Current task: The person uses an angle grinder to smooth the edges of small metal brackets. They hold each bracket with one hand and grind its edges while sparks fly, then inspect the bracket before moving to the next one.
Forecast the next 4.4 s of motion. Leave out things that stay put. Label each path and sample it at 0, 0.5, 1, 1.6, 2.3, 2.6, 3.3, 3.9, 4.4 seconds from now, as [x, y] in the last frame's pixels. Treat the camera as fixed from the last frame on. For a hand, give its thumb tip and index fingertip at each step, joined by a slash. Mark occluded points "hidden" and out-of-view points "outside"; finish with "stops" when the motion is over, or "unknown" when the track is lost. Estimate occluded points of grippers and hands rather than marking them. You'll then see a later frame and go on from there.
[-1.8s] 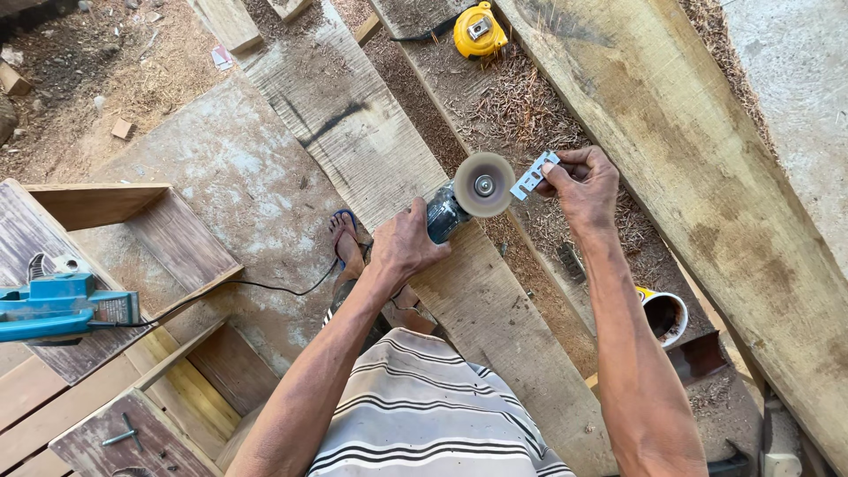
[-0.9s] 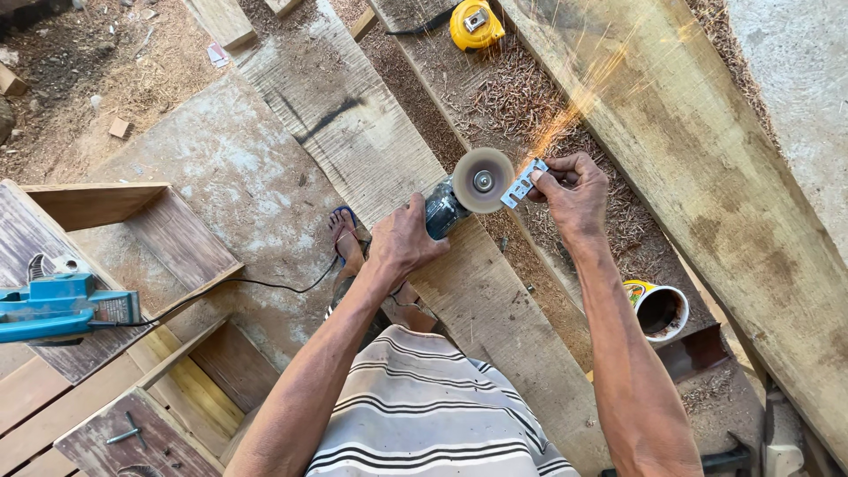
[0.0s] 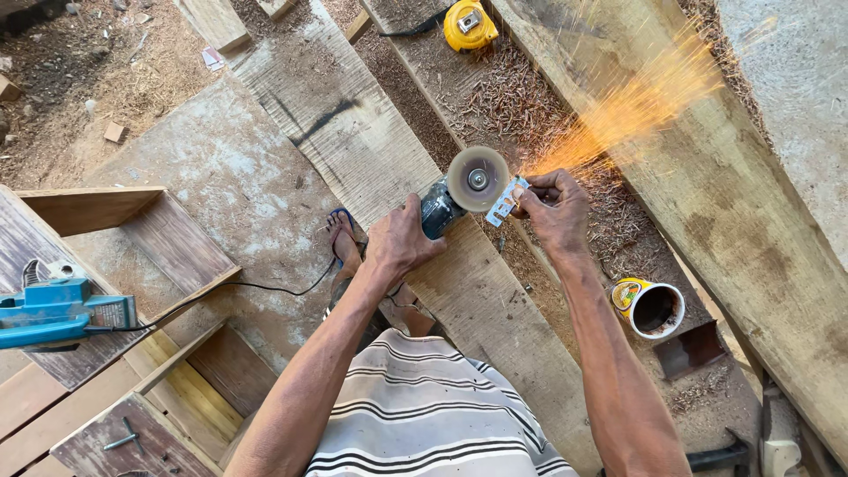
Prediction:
angle grinder: [453, 196] [452, 195] [456, 197] [474, 213] [478, 212] [486, 211] [479, 201] [471, 196] [469, 196]
small slotted metal bracket: [506, 200] [496, 207] [514, 241] [720, 349] hidden hidden [567, 214] [543, 174] [539, 174]
left hand: [440, 243]/[415, 213] [440, 243]/[416, 212] [443, 242]/[416, 209] [467, 261]/[442, 222] [474, 257]/[447, 224] [477, 255]/[451, 220] [466, 249]/[439, 217] [456, 244]/[431, 211] [455, 245]/[431, 211]
right hand: [518, 190]/[529, 185] [510, 197]/[515, 192] [520, 234]/[512, 218] [709, 342]/[694, 312] [687, 314]/[697, 308] [696, 318]/[708, 313] [577, 213]/[574, 206] [552, 173]/[551, 171] [546, 173]/[546, 170]

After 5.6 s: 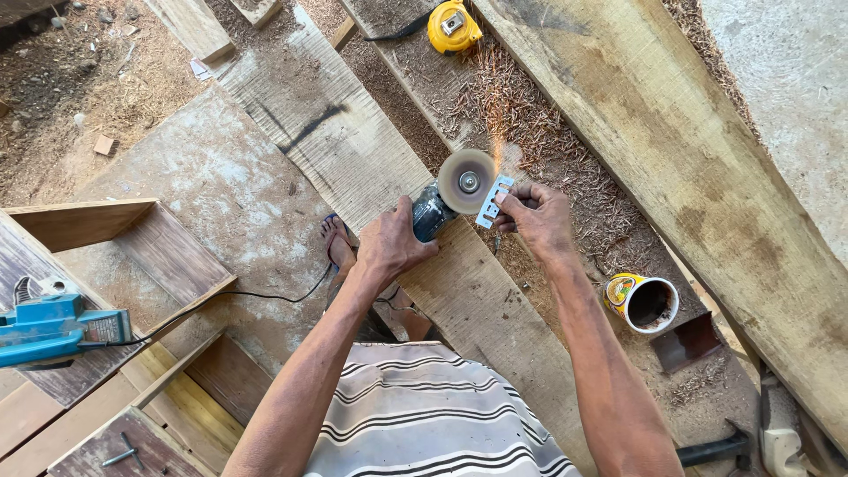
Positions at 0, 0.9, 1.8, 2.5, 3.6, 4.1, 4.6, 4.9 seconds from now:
small slotted metal bracket: [494, 200] [504, 249] [592, 258] [514, 190] [497, 196] [493, 205] [485, 218] [483, 241]
right hand: [501, 198]/[502, 195] [516, 247]/[510, 240] [586, 257]/[573, 246] [524, 188]/[522, 188] [506, 194]/[506, 191] [501, 202]/[502, 201] [493, 215]/[495, 214] [495, 233]/[488, 238]

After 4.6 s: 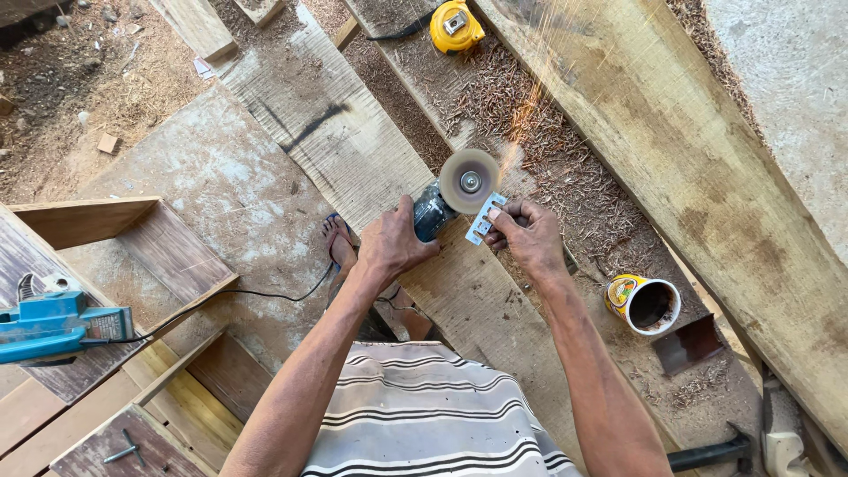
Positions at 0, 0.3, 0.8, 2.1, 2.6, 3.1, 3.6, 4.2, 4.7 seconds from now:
small slotted metal bracket: [485, 219] [482, 242] [630, 230] [801, 243] [804, 240] [567, 211] [506, 208] stops
left hand: [433, 244]/[407, 216] [433, 244]/[404, 215] [447, 249]/[420, 220] [460, 245]/[432, 209] [457, 244]/[433, 213] [449, 249]/[423, 218] [439, 245]/[414, 211] stops
right hand: [493, 216]/[494, 214] [494, 234]/[487, 239] [650, 230]/[630, 235] [801, 254]/[790, 255] [805, 251]/[797, 251] [583, 214]/[577, 211] [516, 205]/[516, 203] stops

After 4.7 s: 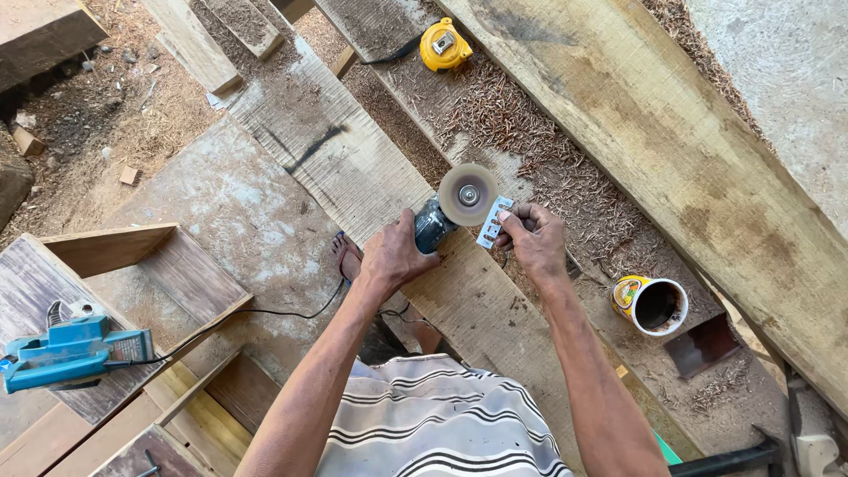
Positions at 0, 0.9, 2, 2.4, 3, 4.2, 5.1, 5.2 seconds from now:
small slotted metal bracket: [494, 221] [482, 235] [500, 210] [495, 215] [488, 225] [722, 152] [734, 147] [721, 147]
right hand: [504, 218]/[505, 217] [491, 230]/[491, 231] [512, 204]/[511, 206] [507, 211]/[507, 211] [498, 222]/[499, 222] [737, 163]/[715, 160] [747, 157]/[726, 159] [738, 153]/[717, 157]

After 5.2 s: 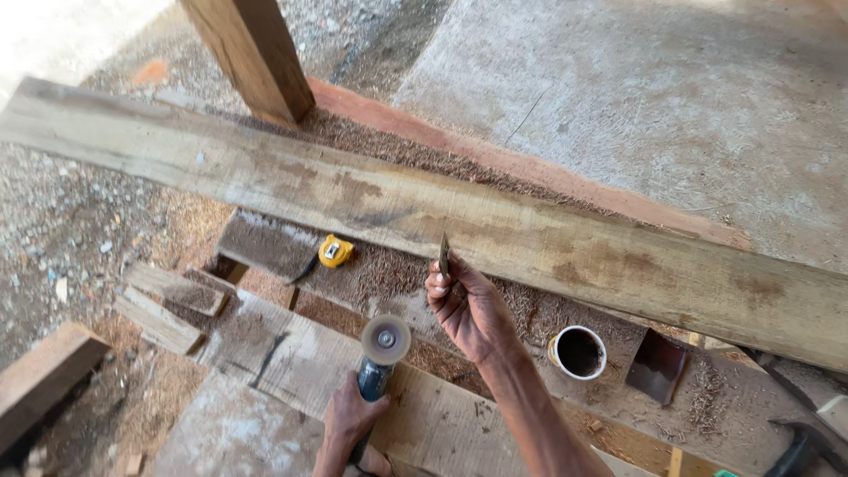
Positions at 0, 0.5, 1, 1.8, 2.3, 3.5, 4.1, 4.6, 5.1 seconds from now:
small slotted metal bracket: [444, 257] [419, 319] [414, 319] [413, 332] [414, 338] [549, 253] [628, 321] [633, 321] [610, 340]
left hand: [388, 396]/[361, 385] [382, 399]/[356, 386] [381, 403]/[356, 387] [383, 405]/[358, 389] [381, 403]/[357, 388] [397, 390]/[369, 365] [394, 396]/[364, 380] [390, 400]/[363, 388] [387, 406]/[363, 393]
right hand: [453, 256]/[447, 262] [422, 315]/[423, 312] [415, 314]/[418, 313] [415, 326]/[420, 323] [421, 332]/[420, 333] [563, 258]/[554, 260] [614, 313]/[614, 306] [640, 313]/[624, 307] [593, 352]/[586, 354]

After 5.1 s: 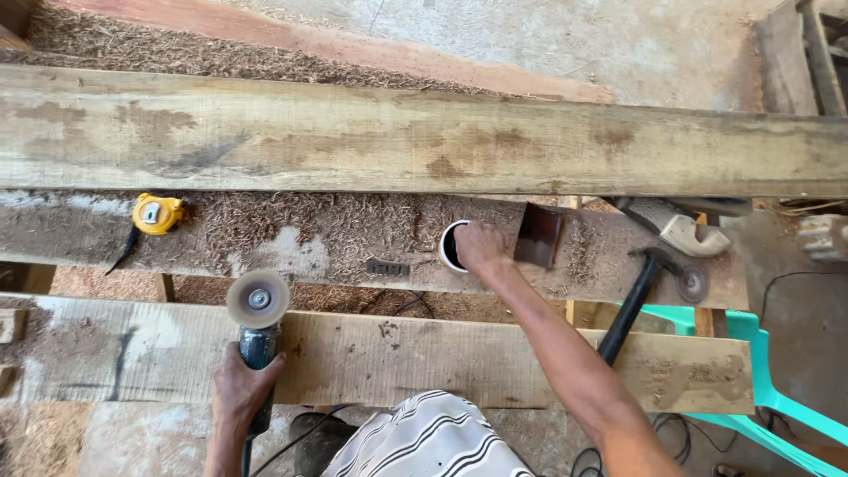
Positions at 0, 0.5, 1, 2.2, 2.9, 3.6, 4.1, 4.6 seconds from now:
small slotted metal bracket: [480, 226] [476, 241] [418, 250] [360, 259] [349, 268] [311, 277] [299, 279] [298, 279]
right hand: [475, 240]/[469, 243] [481, 238]/[484, 221] [430, 247]/[428, 249] [369, 261]/[368, 251] [358, 264]/[351, 260] [314, 269]/[315, 265] [301, 270]/[304, 269] [300, 271]/[303, 270]

